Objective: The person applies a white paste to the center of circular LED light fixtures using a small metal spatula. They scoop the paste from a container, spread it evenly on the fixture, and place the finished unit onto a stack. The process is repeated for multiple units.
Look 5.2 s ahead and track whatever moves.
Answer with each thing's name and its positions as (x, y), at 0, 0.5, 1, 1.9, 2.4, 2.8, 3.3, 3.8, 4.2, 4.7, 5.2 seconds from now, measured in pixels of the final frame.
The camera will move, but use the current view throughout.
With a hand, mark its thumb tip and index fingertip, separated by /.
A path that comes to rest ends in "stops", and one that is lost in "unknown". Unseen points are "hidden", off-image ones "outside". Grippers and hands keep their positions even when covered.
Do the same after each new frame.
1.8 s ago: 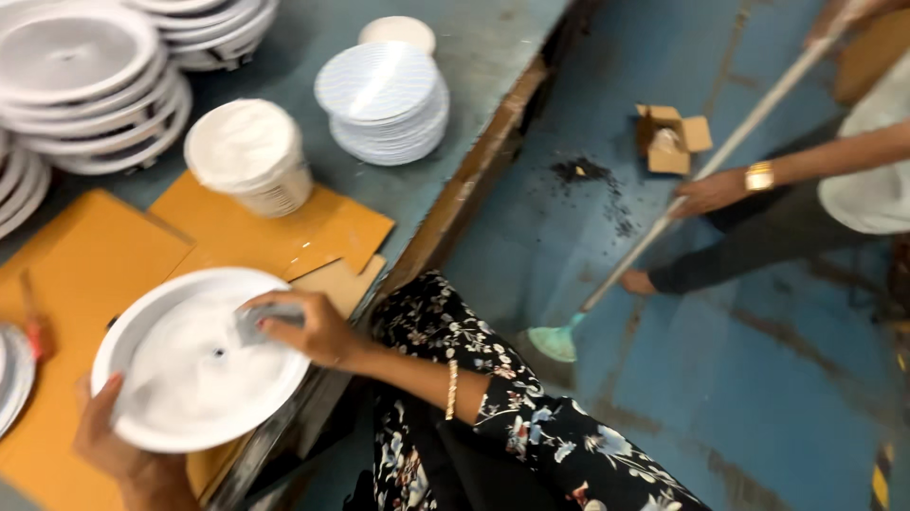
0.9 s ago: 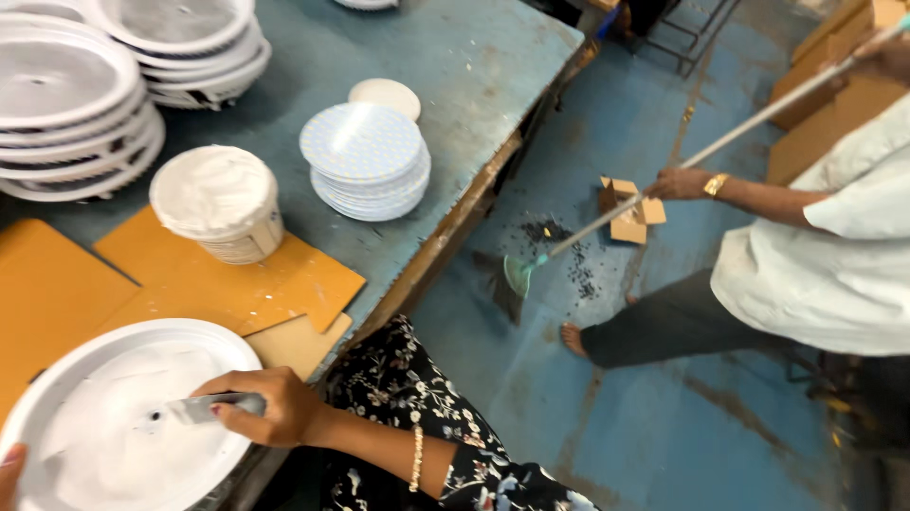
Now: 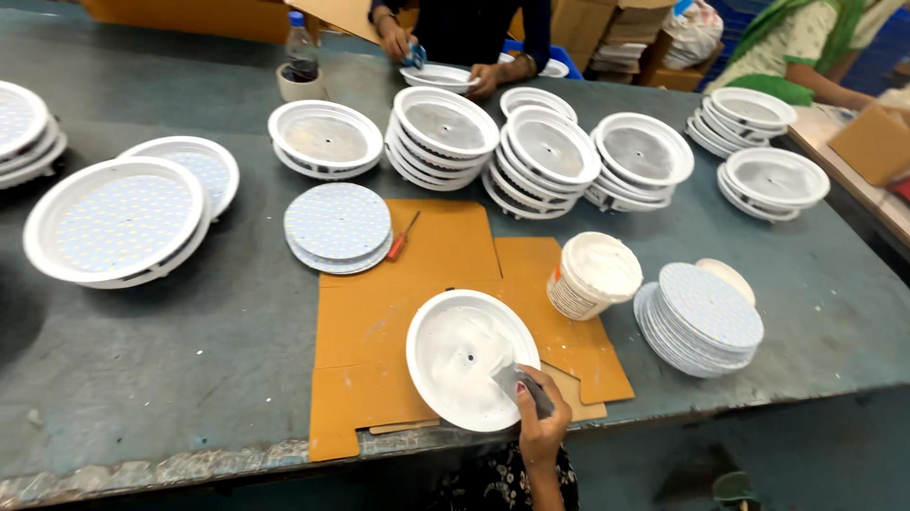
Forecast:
small metal spatula: (522, 387) (536, 376) (531, 381) (534, 374) (642, 266) (615, 254) (623, 257) (638, 242) (482, 280) (457, 269) (545, 319)
round aluminium-backed LED board: (337, 220) (337, 220) (353, 224) (444, 183) (388, 147) (336, 136) (260, 151) (334, 188) (331, 215) (401, 237) (406, 233)
left hand: (341, 244)/(301, 213) (417, 213)/(355, 166) (413, 215)/(349, 168) (367, 175)/(376, 175) (362, 216)/(411, 217) (365, 212)/(418, 216) (362, 215)/(421, 215) (381, 225)/(442, 227) (380, 242)/(438, 229) (409, 257)/(456, 263) (387, 246)/(448, 247)
right hand: (524, 387)/(522, 370) (539, 381)/(538, 364) (532, 381)/(532, 365) (532, 376)/(532, 359) (635, 269)/(634, 260) (612, 253)/(615, 246) (619, 249)/(616, 242) (637, 254)/(630, 231) (479, 269)/(479, 235) (450, 305)/(452, 267) (540, 332)/(535, 308)

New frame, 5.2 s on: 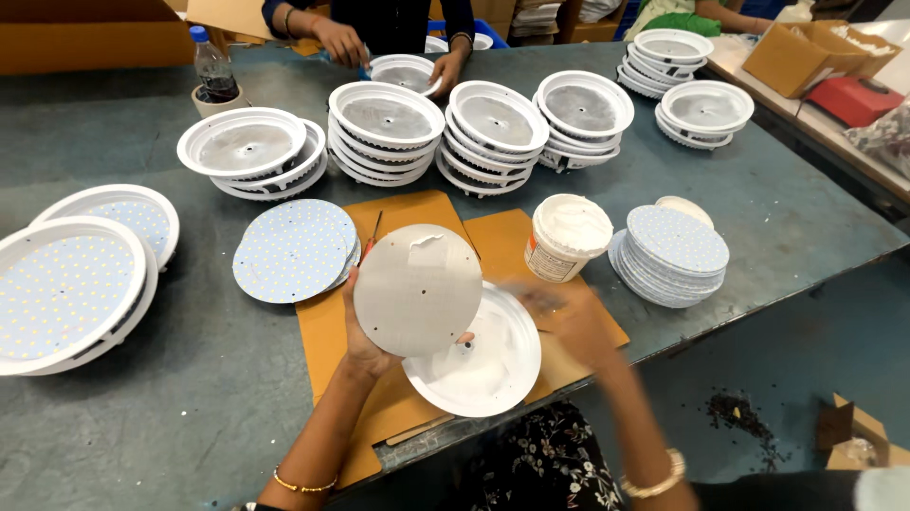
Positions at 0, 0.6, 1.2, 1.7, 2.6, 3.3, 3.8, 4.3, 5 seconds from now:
small metal spatula: (529, 297) (625, 249) (606, 248) (605, 243) (601, 241) (598, 231) (604, 244) (602, 250) (593, 248)
round aluminium-backed LED board: (418, 290) (413, 285) (408, 281) (420, 285) (367, 243) (397, 283) (353, 345) (337, 346) (336, 356)
left hand: (347, 271)/(410, 253) (339, 265)/(381, 234) (338, 262)/(385, 239) (350, 264)/(398, 254) (317, 257)/(344, 207) (320, 283)/(379, 242) (272, 349)/(330, 303) (255, 360)/(307, 313) (246, 370)/(303, 325)
right hand: (528, 310)/(515, 288) (634, 244)/(633, 236) (613, 240)/(611, 239) (611, 239)/(612, 235) (604, 238)/(607, 238) (597, 225)/(607, 221) (605, 235)/(609, 235) (605, 243)/(609, 242) (598, 241)/(605, 241)

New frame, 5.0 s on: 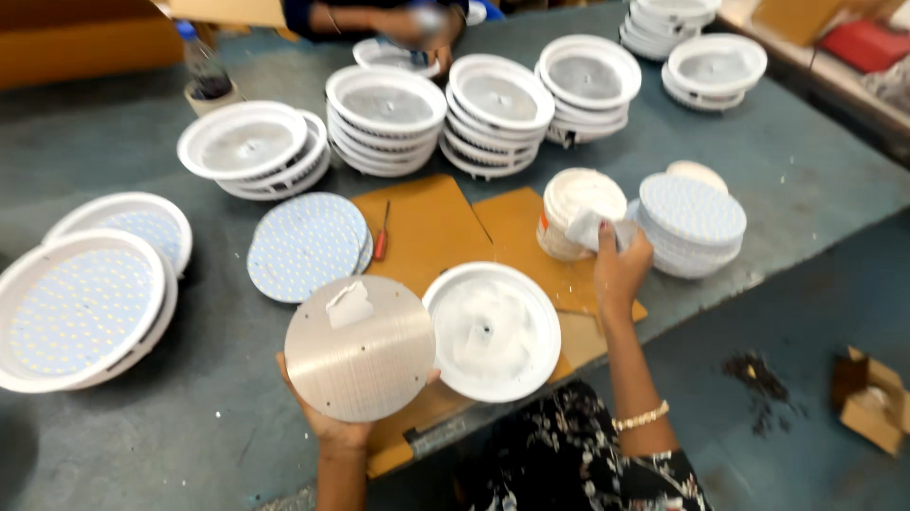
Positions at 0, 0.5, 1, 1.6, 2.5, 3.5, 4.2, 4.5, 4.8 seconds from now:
small metal spatula: (601, 233) (575, 217) (513, 240) (440, 337) (583, 216) (533, 273) (519, 269) (518, 294) (489, 333)
round aluminium-backed LED board: (360, 348) (360, 350) (376, 321) (449, 319) (465, 342) (515, 300) (487, 321) stops
left hand: (278, 364)/(327, 320) (280, 366)/(329, 324) (302, 330)/(358, 285) (396, 325)/(438, 302) (406, 329)/(449, 299) (459, 292)/(504, 261) (458, 317)/(475, 290) (463, 313)/(473, 295) (446, 304)/(486, 292)
right hand: (605, 226)/(613, 225) (576, 209)/(582, 208) (519, 231)/(515, 227) (463, 373)/(443, 336) (585, 212)/(578, 203) (539, 273)/(525, 254) (513, 277)/(507, 261) (501, 304)/(493, 284) (498, 345)/(479, 328)

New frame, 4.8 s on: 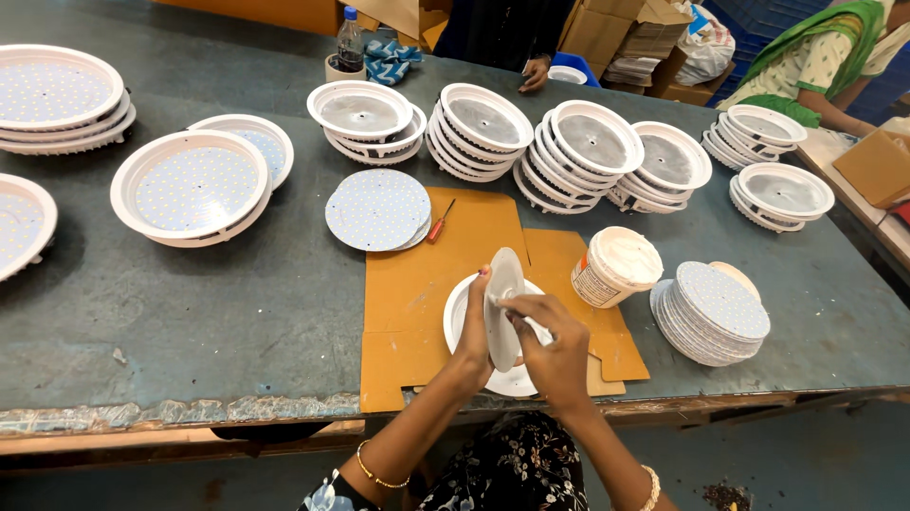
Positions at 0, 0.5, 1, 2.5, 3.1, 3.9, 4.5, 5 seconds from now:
small metal spatula: (509, 308) (534, 281) (523, 323) (531, 316) (530, 334) (511, 283) (516, 286) (581, 324)
round aluminium-backed LED board: (503, 308) (502, 313) (495, 304) (494, 303) (479, 296) (493, 308) (497, 320) (462, 298)
left hand: (478, 278)/(512, 287) (458, 262)/(517, 270) (460, 271)/(502, 278) (472, 302)/(487, 272) (444, 293)/(471, 278) (458, 300)/(485, 287) (444, 291)/(490, 283) (399, 269)/(458, 259)
right hand: (512, 321)/(503, 300) (543, 289)/(529, 272) (531, 335)/(522, 313) (514, 315)/(515, 304) (516, 338)/(513, 318) (505, 288)/(500, 266) (518, 290)/(505, 272) (577, 326)/(580, 311)

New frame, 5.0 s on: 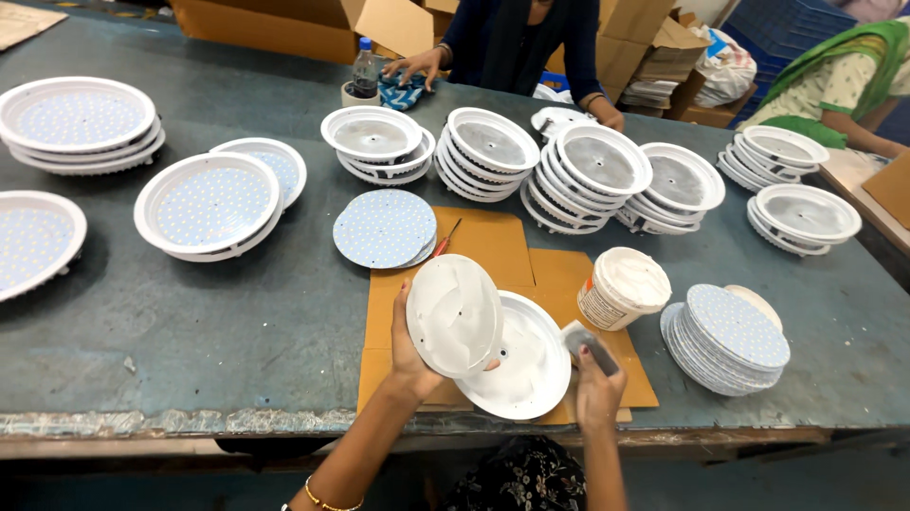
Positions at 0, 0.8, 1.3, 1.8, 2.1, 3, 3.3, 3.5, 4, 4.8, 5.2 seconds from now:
small metal spatula: (589, 348) (602, 356) (598, 351) (611, 344) (598, 347) (589, 349) (588, 340) (584, 337) (593, 349) (666, 259) (632, 280)
white round light housing: (509, 355) (509, 355) (508, 359) (276, 331) (95, 359) outside (39, 225) (39, 225) hidden hidden hidden
round aluminium-backed LED board: (455, 315) (521, 350) (513, 353) (277, 332) (96, 361) outside (37, 227) (37, 227) hidden hidden hidden
white round light housing: (371, 133) (371, 133) (371, 133) (371, 133) (371, 133) (371, 133) (371, 133) (369, 119) (382, 116) (497, 350) (498, 356)
left hand: (400, 288)/(460, 279) (527, 365)/(519, 318) (459, 339)/(455, 329) (231, 365)/(234, 361) (34, 413)/(44, 404) (21, 253)/outside (317, 143)/(320, 169) (352, 132)/(338, 152) (359, 97)/(349, 104) (447, 317)/(438, 330) (451, 327)/(441, 337)
right hand: (584, 350)/(588, 334) (603, 360)/(605, 348) (601, 356)/(600, 343) (613, 347)/(616, 338) (599, 348)/(596, 332) (592, 353)/(591, 339) (590, 343)/(590, 330) (588, 335)/(587, 324) (596, 347)/(595, 337) (668, 267)/(665, 257) (635, 290)/(626, 284)

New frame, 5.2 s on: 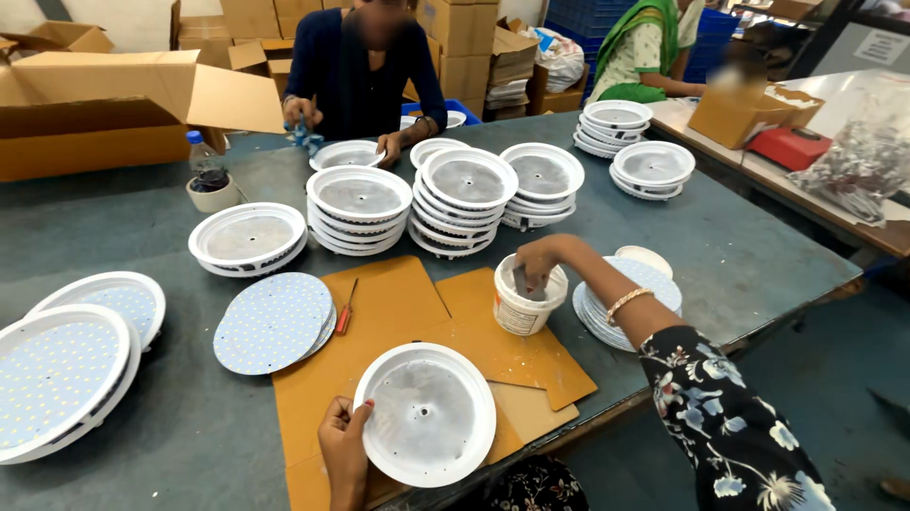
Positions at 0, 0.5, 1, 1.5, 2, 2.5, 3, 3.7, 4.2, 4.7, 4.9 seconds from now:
small metal spatula: (528, 281) (532, 277) (530, 259) (450, 357) (434, 402) (474, 411) (467, 369) (451, 462) (481, 408) (496, 471) (494, 469)
white round light housing: (424, 414) (421, 414) (417, 417) (419, 412) (418, 415) (431, 426) (450, 435) (452, 422) (456, 416) (455, 424) (453, 432)
left hand: (368, 404)/(361, 419) (365, 403)/(357, 421) (361, 404)/(355, 423) (363, 401)/(354, 430) (362, 400)/(355, 418) (389, 381)/(400, 372) (418, 389)/(420, 369) (420, 367)/(431, 350) (417, 367)/(427, 351) (433, 400)/(427, 373) (432, 413)/(422, 384)
right hand: (533, 290)/(525, 286) (535, 285)/(525, 275) (524, 269)/(529, 247) (460, 364)/(456, 339) (460, 437)/(429, 405) (474, 414)/(470, 402) (462, 377)/(462, 372) (471, 469)/(435, 461) (507, 420)/(483, 399) (493, 477)/(485, 459) (490, 467)/(483, 454)

